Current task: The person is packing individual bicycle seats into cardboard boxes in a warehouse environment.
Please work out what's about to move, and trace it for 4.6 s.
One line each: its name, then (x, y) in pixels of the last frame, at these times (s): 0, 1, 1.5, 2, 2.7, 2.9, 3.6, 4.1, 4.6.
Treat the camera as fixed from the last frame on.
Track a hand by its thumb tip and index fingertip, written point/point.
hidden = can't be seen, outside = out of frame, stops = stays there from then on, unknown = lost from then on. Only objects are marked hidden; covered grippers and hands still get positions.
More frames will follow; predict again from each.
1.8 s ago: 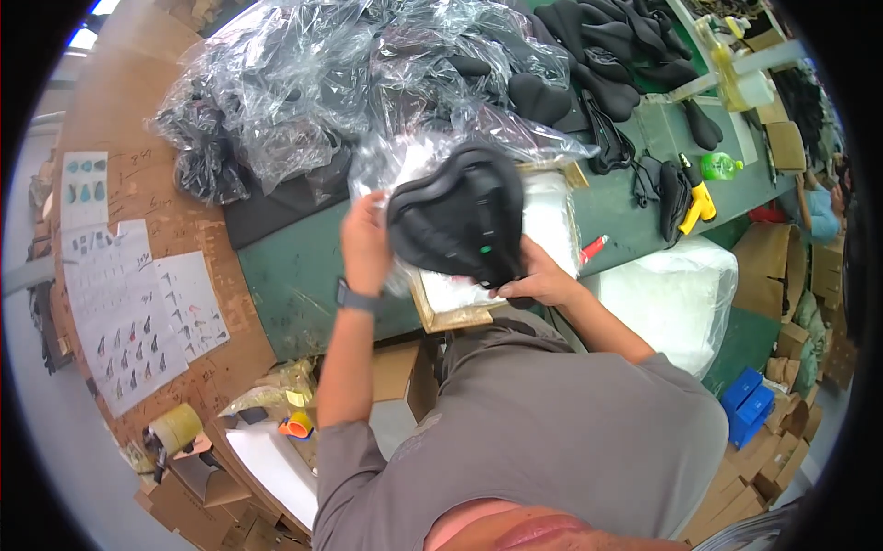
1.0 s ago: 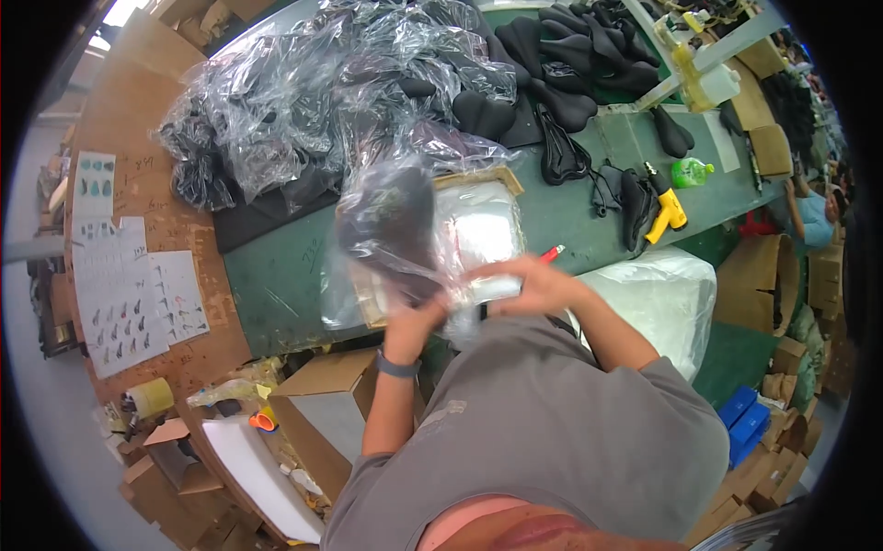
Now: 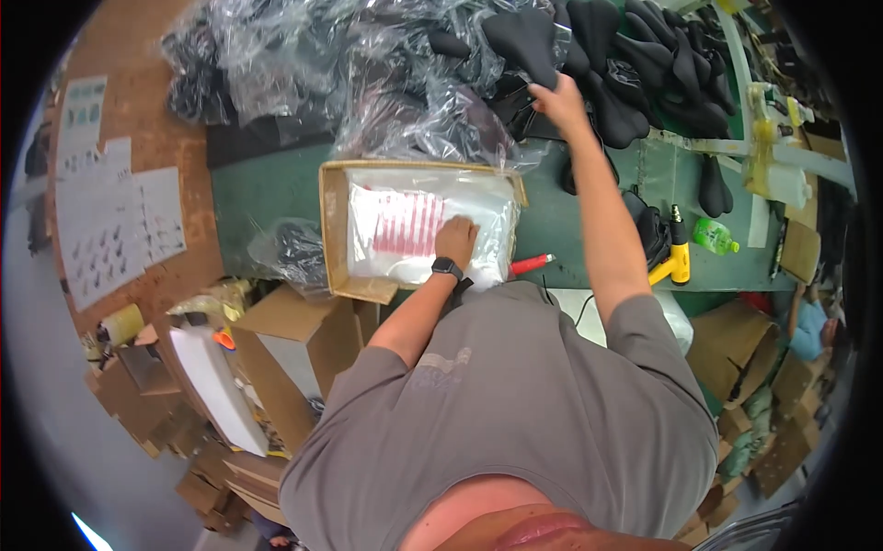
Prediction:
black bicycle seat: (524, 41) (453, 235) (307, 192) (239, 179) (239, 179) (239, 179) (239, 179) hidden hidden
black bicycle seat: (651, 234) (651, 234) (651, 234) (652, 244) (526, 245) (483, 234) (410, 135) (279, 153) (279, 153)
black bicycle seat: (574, 168) (574, 168) (574, 168) (574, 168) (574, 168) (574, 168) (574, 168) (583, 176) (576, 244)
clear plastic bag: (421, 225) (420, 219) (321, 183) (237, 184) (237, 184) (237, 184) (237, 184) hidden hidden
clear plastic bag: hidden hidden hidden (410, 227) (424, 216) (409, 216) (418, 156) (275, 155) (275, 155)
left hand: (481, 233)/(470, 232) (442, 254)/(447, 251) (349, 279)/(372, 239) (476, 230)/(465, 227) (472, 226)/(468, 225) (446, 221)/(449, 221) (350, 280)/(357, 272) (439, 225)/(438, 210) (477, 227)/(468, 225)
right hand: (530, 86)/(539, 79) (483, 276)/(481, 239) (570, 262)/(574, 246) (653, 271)/(631, 252) (512, 289)/(540, 261) (491, 274)/(514, 245) (425, 217)/(423, 195) (587, 128)/(592, 105) (583, 272)/(606, 271)

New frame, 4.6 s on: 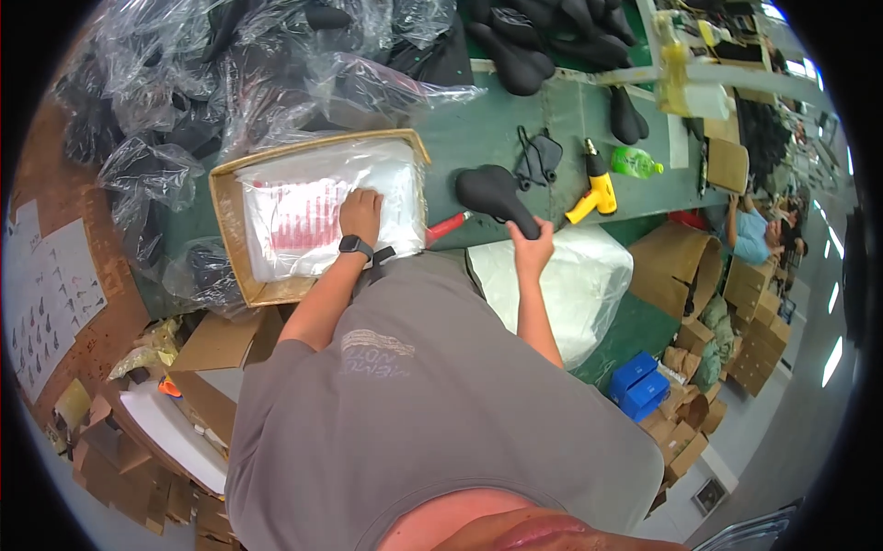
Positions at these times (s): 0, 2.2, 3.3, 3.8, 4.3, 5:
black bicycle seat: (444, 58) (509, 133) (382, 209) (333, 142) hidden hidden
black bicycle seat: (515, 65) (515, 65) (515, 65) (515, 65) (529, 29) outside
clear plastic bag: hidden (327, 210) (342, 217) (365, 124) hidden hidden
left hand: (387, 200)/(377, 200) (384, 196)/(377, 199) (382, 263)/(383, 261) (399, 175)/(395, 174) (306, 90)/(240, 95) (558, 86)/(564, 52)
right hand: (508, 224)/(531, 217) (520, 153)/(493, 155) (422, 239)/(416, 197) (482, 205)/(478, 148) (517, 44)/(549, 45) (624, 119)/(648, 124)

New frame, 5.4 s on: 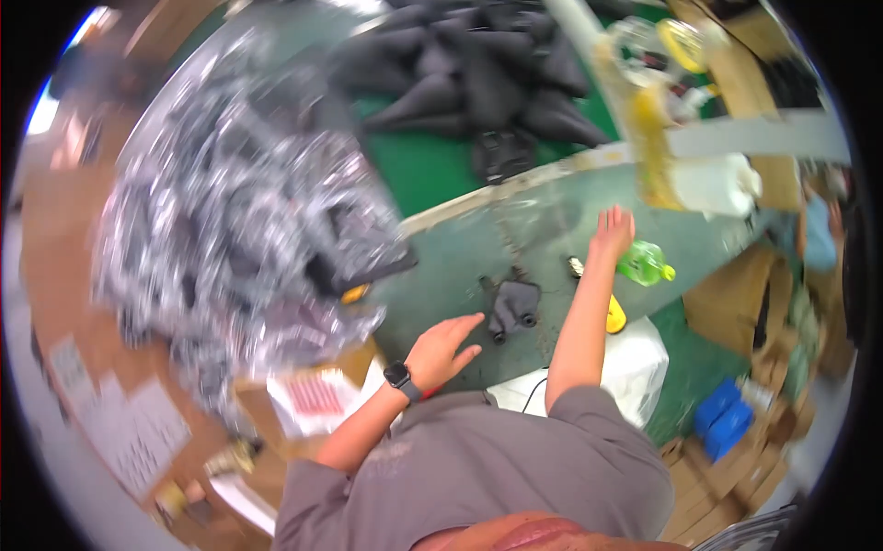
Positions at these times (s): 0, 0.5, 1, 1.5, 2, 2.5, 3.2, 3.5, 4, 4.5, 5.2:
black bicycle seat: (255, 444) (255, 444) (274, 416) (260, 426) (260, 426) (260, 426) (260, 426) (260, 426) (260, 426) (260, 426) (252, 417)
black bicycle seat: hidden (256, 401) (256, 401) (257, 388) (212, 444) (342, 478) (393, 425) (310, 432) (298, 482) (256, 503) outside
clear plastic bag: (253, 446) (253, 446) (279, 418) (262, 428) (262, 428) (262, 428) (262, 428) (262, 428) (262, 428) (262, 428) (256, 419)
clear plastic bag: hidden (306, 409) (306, 409) (306, 409) (306, 409) (306, 409) (332, 378) (314, 397) (292, 482) (258, 511) outside
left hand: (478, 349)/(481, 316) (366, 467)/(352, 449) (344, 516)/(333, 510) (303, 513)/(295, 508) (294, 500)/(284, 492) (350, 449)/(361, 439) (361, 380)/(364, 374) (354, 398)/(356, 394) (265, 484)/(265, 477) (302, 536)/(299, 524) outside
right hand: (628, 212)/(627, 210) (318, 439)/(309, 432) (287, 412)/(271, 390) (254, 384)/(248, 373) (220, 431)/(215, 413) (375, 477)/(361, 457) (431, 433)/(432, 405) (341, 425)/(340, 409) (340, 471)/(288, 459) (294, 501)/(285, 483) (268, 420)/(260, 391)

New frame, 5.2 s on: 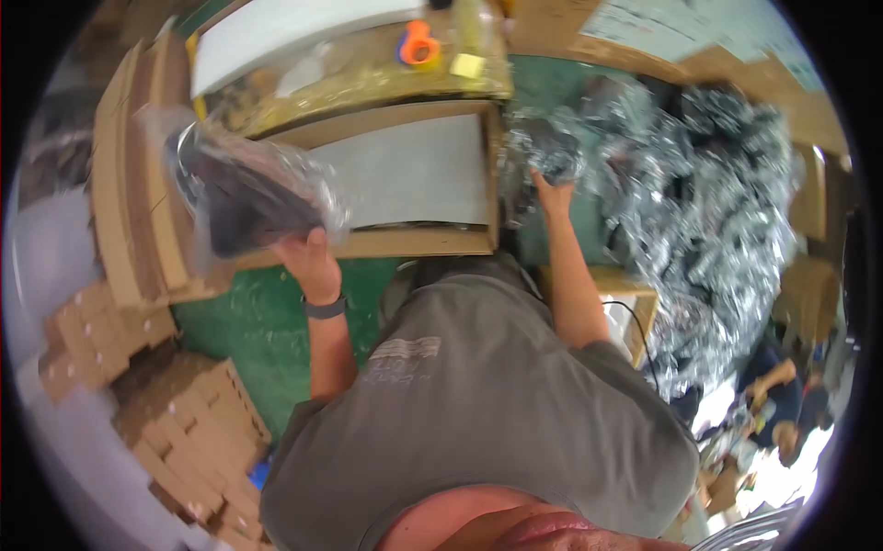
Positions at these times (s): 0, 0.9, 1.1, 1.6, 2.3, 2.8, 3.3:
black bicycle seat: (548, 152) (378, 183) (358, 181) (339, 183) stops
black bicycle seat: (246, 197) (318, 196) (303, 192) stops
clear plastic bag: (544, 158) (380, 199) (361, 184) (339, 183) stops
clear plastic bag: (248, 189) (319, 197) (304, 192) stops
bagged black bicycle seat: hidden hidden hidden (634, 208) (535, 161) (255, 210) (399, 200)
bagged black bicycle seat: hidden hidden hidden (618, 104) (618, 104) (528, 113) (544, 194)
left hand: (320, 224)/(264, 201) (338, 186)/(343, 172) (330, 208)/(325, 184) (387, 191)/(374, 153) (511, 184)/(509, 135) (303, 248)/(284, 235) (398, 187)/(412, 184)
right hand: (533, 172)/(568, 182) (393, 216)/(416, 184) (368, 223)/(385, 194) (653, 227)/(680, 244) (623, 151)/(619, 126) (537, 137)/(550, 99) (498, 244)/(513, 205)

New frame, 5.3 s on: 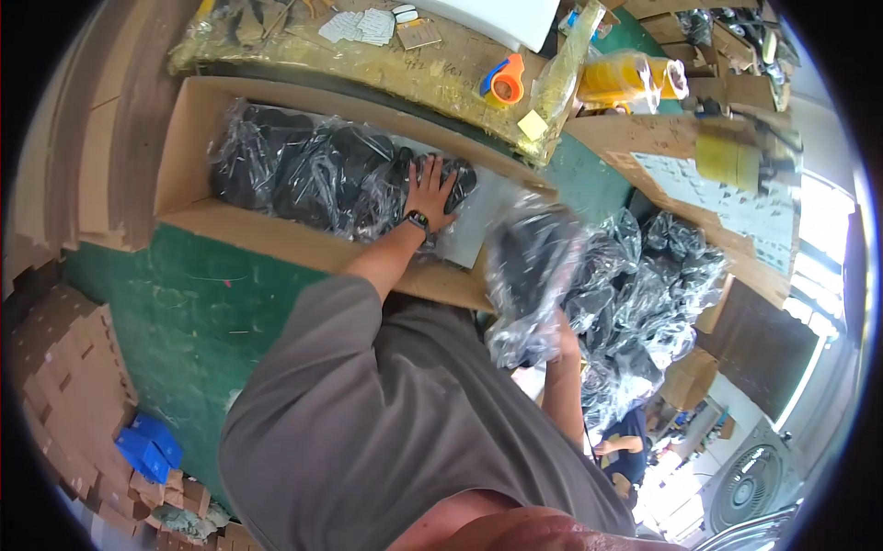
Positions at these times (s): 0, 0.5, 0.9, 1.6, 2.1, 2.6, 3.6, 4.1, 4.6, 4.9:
bagged black bicycle seat: (435, 190) (445, 203) (407, 198) (407, 198) (407, 198) (407, 198) hidden hidden hidden hidden
bagged black bicycle seat: (531, 269) (473, 234) (455, 207) (430, 192) (430, 192) (430, 192) (430, 192) hidden hidden hidden
long cardboard box: (345, 186) (345, 186) (345, 186) (345, 186) (337, 178) (348, 168) (360, 174) (368, 181) (352, 186) (345, 182)
orange and blue tape dispenser: (504, 81) (504, 81) (504, 81) (504, 81) (504, 81) (504, 81) (504, 81) (504, 81) (503, 72) (462, 151)
left hand: (457, 214)/(461, 170) (441, 221)/(454, 180) (387, 186)/(368, 153) (329, 165)/(304, 133) (273, 148)/(236, 143) (229, 219)/(239, 157) (327, 229)/(306, 183) (340, 198)/(310, 163) (330, 179)/(333, 139) (335, 182)/(361, 114)
right hand: (526, 324)/(529, 289) (481, 222)/(490, 214) (429, 207)/(456, 174) (563, 236)/(571, 227) (488, 171)/(502, 184) (438, 319)/(477, 294) (425, 217)/(441, 195) (441, 216)/(457, 186) (495, 77)/(514, 65) (465, 148)/(481, 139)

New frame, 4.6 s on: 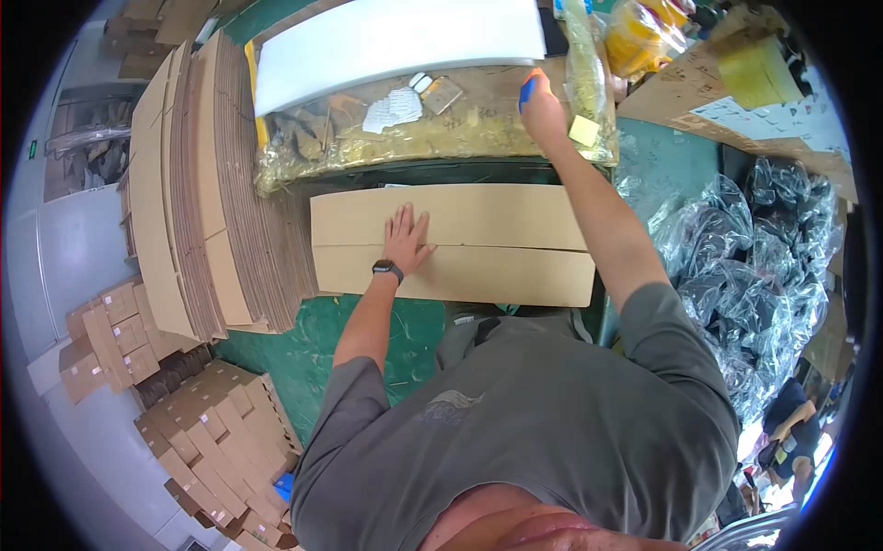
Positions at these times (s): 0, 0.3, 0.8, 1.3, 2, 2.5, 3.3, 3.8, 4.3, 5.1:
long cardboard box: (453, 244) (447, 243) (436, 264) (439, 247) (336, 262) (433, 235) (459, 247) (441, 237) (426, 240) (421, 232)
orange and blue tape dispenser: (533, 91) (529, 188) (481, 193) (467, 312) (356, 296) (341, 253) (564, 261) (611, 257) (564, 135) (560, 111)
left hand: (431, 244)/(420, 210) (435, 246)/(433, 181) (438, 269)/(435, 209) (444, 243)/(443, 184) (282, 283)/(296, 261) (330, 231)/(335, 233) (530, 230)/(498, 209) (505, 224)/(472, 203) (493, 223)/(461, 199) (312, 210)/(302, 214)
right hand: (530, 99)/(540, 78) (523, 186)/(538, 169) (447, 179)/(462, 183) (455, 313)/(469, 306) (350, 322)/(331, 297) (342, 264)/(336, 250) (576, 279)/(566, 259) (619, 271)/(609, 253) (567, 159)/(562, 132) (563, 237)/(578, 248)

